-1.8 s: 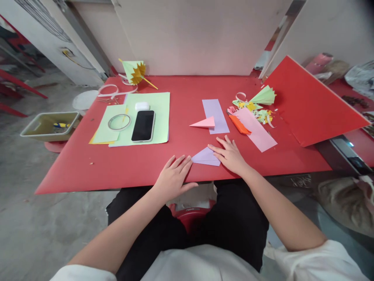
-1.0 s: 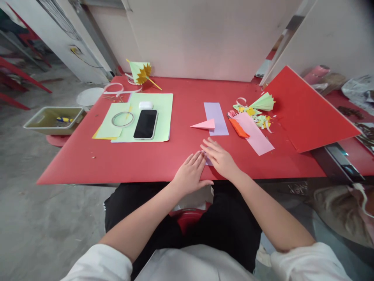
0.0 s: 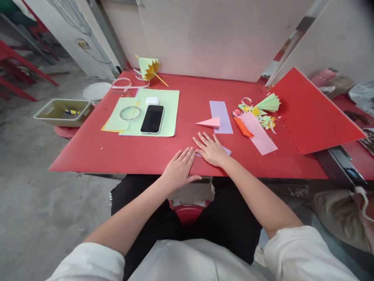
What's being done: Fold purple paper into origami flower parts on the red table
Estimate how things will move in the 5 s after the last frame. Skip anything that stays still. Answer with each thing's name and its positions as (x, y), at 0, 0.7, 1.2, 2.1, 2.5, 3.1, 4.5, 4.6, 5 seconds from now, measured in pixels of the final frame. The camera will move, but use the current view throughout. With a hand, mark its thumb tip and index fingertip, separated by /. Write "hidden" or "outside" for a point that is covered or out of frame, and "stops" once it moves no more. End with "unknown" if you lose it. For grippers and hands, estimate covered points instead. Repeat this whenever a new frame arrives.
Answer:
folded purple origami paper: (221, 152) (212, 154) (223, 170) (203, 125) (205, 128) (201, 126) (198, 126) stops
left hand: (201, 177)/(196, 152) (206, 170)/(202, 155) (204, 180)/(212, 176) (197, 141)/(187, 122) (200, 143)/(200, 132) (200, 142)/(197, 131) (190, 137)/(183, 121) (190, 136)/(181, 121) (192, 137)/(191, 134)
right hand: (195, 150)/(192, 138) (211, 138)/(208, 126) (219, 182)/(207, 188) (204, 126)/(208, 133) (214, 117)/(221, 133) (211, 119)/(205, 127) (202, 123)/(202, 126) (200, 125)/(200, 127) (197, 126)/(198, 130)

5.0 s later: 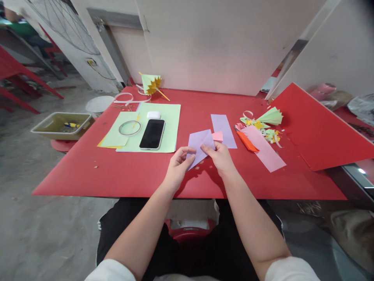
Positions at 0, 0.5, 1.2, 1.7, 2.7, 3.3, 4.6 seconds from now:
left hand: (196, 156)/(195, 152) (196, 157)/(197, 149) (197, 159)/(195, 149) (198, 160)/(192, 144) (199, 162)/(197, 148) (197, 160)/(195, 149) (193, 160)/(190, 144)
right hand: (201, 144)/(202, 148) (207, 143)/(207, 131) (204, 148)/(206, 151) (205, 146)/(206, 148) (201, 150)/(201, 150) (204, 154)/(204, 152) (196, 155)/(195, 150)

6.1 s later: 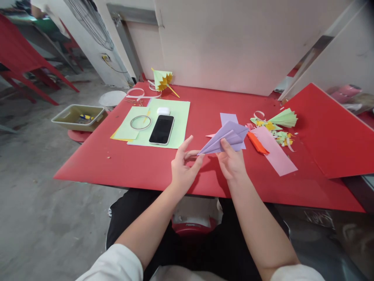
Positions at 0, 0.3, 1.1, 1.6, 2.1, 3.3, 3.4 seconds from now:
folded purple origami paper: (227, 137) (227, 138) (226, 138) (215, 142) (215, 145) (203, 153) (202, 155)
left hand: (203, 157)/(190, 137) (198, 155)/(188, 136) (202, 156)/(194, 134) (207, 154)/(198, 138) (209, 156)/(205, 143) (202, 152)/(201, 154) (200, 151)/(200, 156)
right hand: (222, 139)/(226, 132) (223, 139)/(227, 131) (220, 140)/(222, 134) (210, 145)/(211, 140) (219, 140)/(219, 139) (206, 150)/(204, 148) (204, 152)/(202, 149)

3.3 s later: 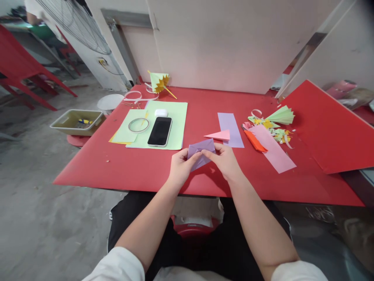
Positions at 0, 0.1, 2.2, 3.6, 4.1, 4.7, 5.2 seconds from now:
folded purple origami paper: (201, 153) (200, 155) (208, 148) (208, 143) (205, 143) (211, 145) (217, 141)
left hand: (200, 153)/(199, 155) (198, 151)/(198, 157) (202, 157)/(191, 136) (204, 157)/(202, 155) (205, 156)/(205, 154) (215, 163)/(211, 152) (219, 172)/(216, 154)
right hand: (203, 150)/(201, 148) (202, 152)/(200, 149) (211, 151)/(229, 120) (209, 148)/(219, 126) (207, 147)/(218, 126) (215, 142)/(225, 126) (221, 139)/(232, 124)

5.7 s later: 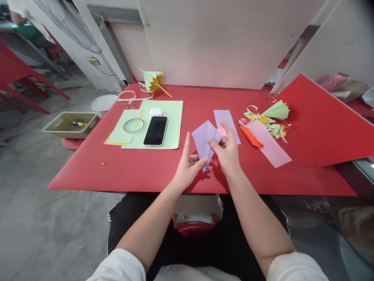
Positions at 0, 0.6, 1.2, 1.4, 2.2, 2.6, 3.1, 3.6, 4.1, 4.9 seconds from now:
folded purple origami paper: (206, 140) (205, 146) (200, 155) (200, 155) (209, 144) (212, 158) (213, 172) (210, 171) stops
left hand: (207, 158)/(185, 136) (206, 160)/(187, 135) (206, 160)/(189, 134) (206, 158)/(185, 133) (191, 148)/(187, 139) (195, 155)/(194, 148) (207, 182)/(206, 172) (215, 194)/(213, 174) (214, 192)/(209, 171) (210, 188)/(208, 173)
right hand: (211, 140)/(223, 121) (213, 140)/(230, 117) (203, 153)/(210, 124) (202, 155)/(206, 126) (212, 147)/(224, 119) (215, 155)/(215, 131) (216, 168)/(210, 157) (212, 168)/(209, 158) (211, 167)/(208, 158) (215, 166)/(210, 169)

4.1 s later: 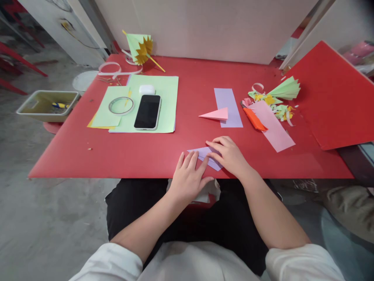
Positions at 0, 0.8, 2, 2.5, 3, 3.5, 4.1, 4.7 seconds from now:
right hand: (209, 152)/(206, 143) (214, 151)/(208, 154) (222, 155)/(217, 157) (222, 154)/(215, 152) (221, 154)/(213, 154) (221, 154)/(213, 154) (221, 154)/(211, 154) (213, 154)/(205, 153)

